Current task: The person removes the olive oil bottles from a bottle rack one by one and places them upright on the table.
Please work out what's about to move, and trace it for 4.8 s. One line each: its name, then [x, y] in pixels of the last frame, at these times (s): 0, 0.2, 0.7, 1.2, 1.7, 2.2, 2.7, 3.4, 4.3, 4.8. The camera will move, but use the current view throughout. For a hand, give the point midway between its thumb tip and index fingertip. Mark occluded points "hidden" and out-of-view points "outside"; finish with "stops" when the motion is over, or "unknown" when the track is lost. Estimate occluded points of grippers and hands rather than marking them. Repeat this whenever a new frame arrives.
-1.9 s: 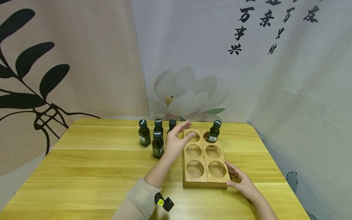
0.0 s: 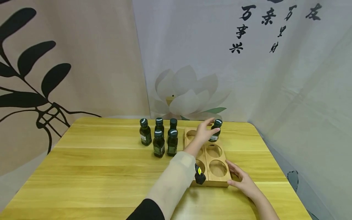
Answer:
dark green olive oil bottle: [216, 131] [216, 131] [216, 131] [216, 130] [214, 125] [213, 122] [209, 118] [192, 114] [156, 113] [143, 115]
left hand: [214, 122] [215, 122] [216, 122] [217, 119] [215, 113] [214, 109] [209, 104] [192, 99] [153, 97] [138, 101]

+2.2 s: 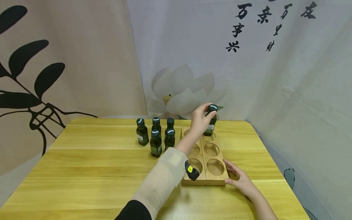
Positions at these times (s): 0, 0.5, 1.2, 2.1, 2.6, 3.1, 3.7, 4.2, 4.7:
dark green olive oil bottle: [210, 121] [205, 117] [189, 113] [153, 113] [139, 115] [137, 126] [138, 137] [138, 142] [140, 144]
left hand: [211, 108] [206, 103] [189, 98] [149, 97] [134, 101] [132, 112] [133, 125] [134, 130] [134, 133]

